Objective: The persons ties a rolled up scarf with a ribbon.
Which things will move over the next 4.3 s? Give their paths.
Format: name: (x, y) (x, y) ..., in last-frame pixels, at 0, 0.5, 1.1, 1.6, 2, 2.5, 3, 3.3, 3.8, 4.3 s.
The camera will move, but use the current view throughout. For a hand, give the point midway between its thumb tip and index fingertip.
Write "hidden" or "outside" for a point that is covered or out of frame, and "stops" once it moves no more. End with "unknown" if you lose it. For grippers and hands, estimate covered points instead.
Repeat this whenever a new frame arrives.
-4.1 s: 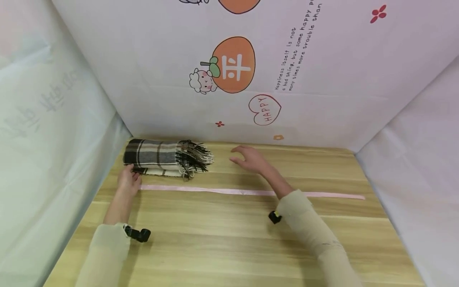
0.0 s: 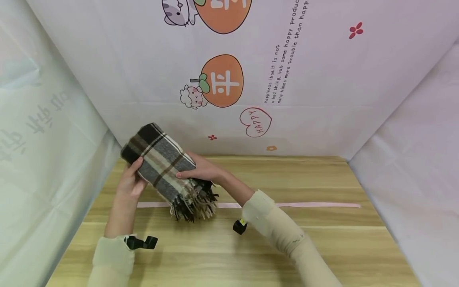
rolled plaid scarf with fringe: (168, 169) (185, 180) (213, 194) (234, 204) (242, 207) stops
pink ribbon: (231, 206) (231, 206) (231, 206) (231, 206) (231, 206) (231, 206) (231, 206) (231, 206) (222, 203) (223, 204)
left hand: (148, 153) (168, 152) (201, 157) (224, 163) (233, 168) (237, 171) (238, 173) (233, 176) (221, 200) (221, 203)
right hand: (182, 163) (199, 170) (229, 189) (251, 203) (261, 212) (262, 213) (262, 221) (271, 218) (270, 202) (268, 200)

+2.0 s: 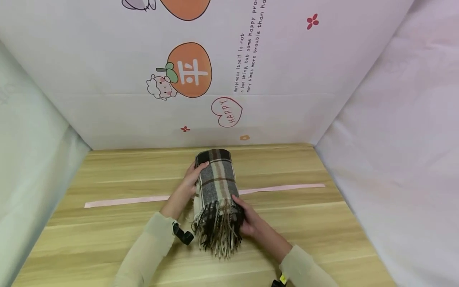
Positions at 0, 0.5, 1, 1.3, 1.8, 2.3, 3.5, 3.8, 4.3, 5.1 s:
pink ribbon: (243, 192) (243, 192) (243, 192) (243, 192) (196, 194) (197, 194) (197, 189) (200, 186) (202, 181) (204, 186)
left hand: (207, 160) (211, 163) (213, 164) (208, 168) (197, 192) (196, 195) (203, 187) (206, 183) (206, 182) (209, 186)
right hand: (235, 199) (236, 201) (236, 209) (245, 205) (244, 190) (243, 189) (240, 186) (239, 184) (237, 183) (233, 182)

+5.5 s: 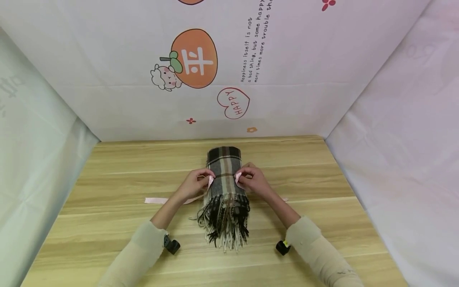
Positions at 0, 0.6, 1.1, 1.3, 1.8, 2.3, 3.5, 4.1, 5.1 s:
pink ribbon: (211, 180) (210, 183) (153, 200) (210, 180) (213, 177) (219, 175) (225, 171) stops
left hand: (217, 178) (217, 178) (217, 177) (217, 176) (219, 173) (225, 170) stops
right hand: (241, 177) (240, 179) (241, 179) (240, 178) (236, 174) (233, 171) (231, 168) (233, 173) (235, 171)

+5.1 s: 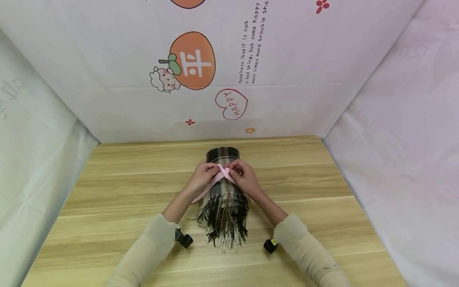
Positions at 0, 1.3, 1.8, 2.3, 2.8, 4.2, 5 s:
left hand: (226, 169) (218, 169) (198, 159) (191, 164) (188, 171) (203, 186) (211, 183)
right hand: (233, 171) (246, 158) (267, 154) (270, 158) (272, 172) (264, 180) (248, 179)

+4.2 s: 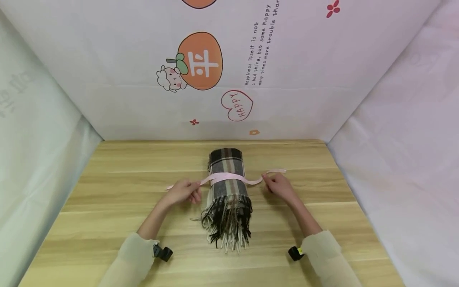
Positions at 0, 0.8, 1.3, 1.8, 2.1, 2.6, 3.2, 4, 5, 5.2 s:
left hand: (206, 187) (215, 184) (215, 187) (208, 177) (206, 175) (209, 169) (223, 166) (212, 166) (204, 174) (204, 173)
right hand: (268, 183) (252, 181) (251, 179) (250, 172) (248, 172) (256, 161) (237, 167) (248, 164) (256, 175) (256, 173)

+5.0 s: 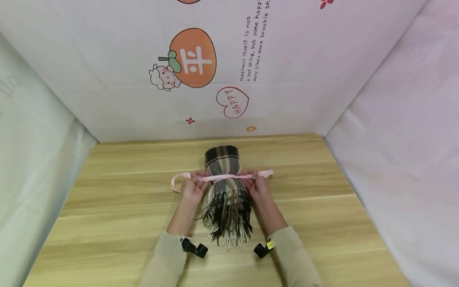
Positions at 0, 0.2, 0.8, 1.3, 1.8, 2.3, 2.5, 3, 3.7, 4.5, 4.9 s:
pink ribbon: (224, 177) (224, 177) (224, 178) (224, 181) (223, 182) (226, 165) stops
left hand: (202, 172) (201, 172) (208, 170) (215, 169) (222, 169) (226, 164) (228, 164) (228, 168) (224, 169) stops
right hand: (254, 172) (254, 170) (251, 168) (244, 168) (236, 162) (231, 160) (228, 161) (225, 163) (230, 168) (240, 163) (231, 172)

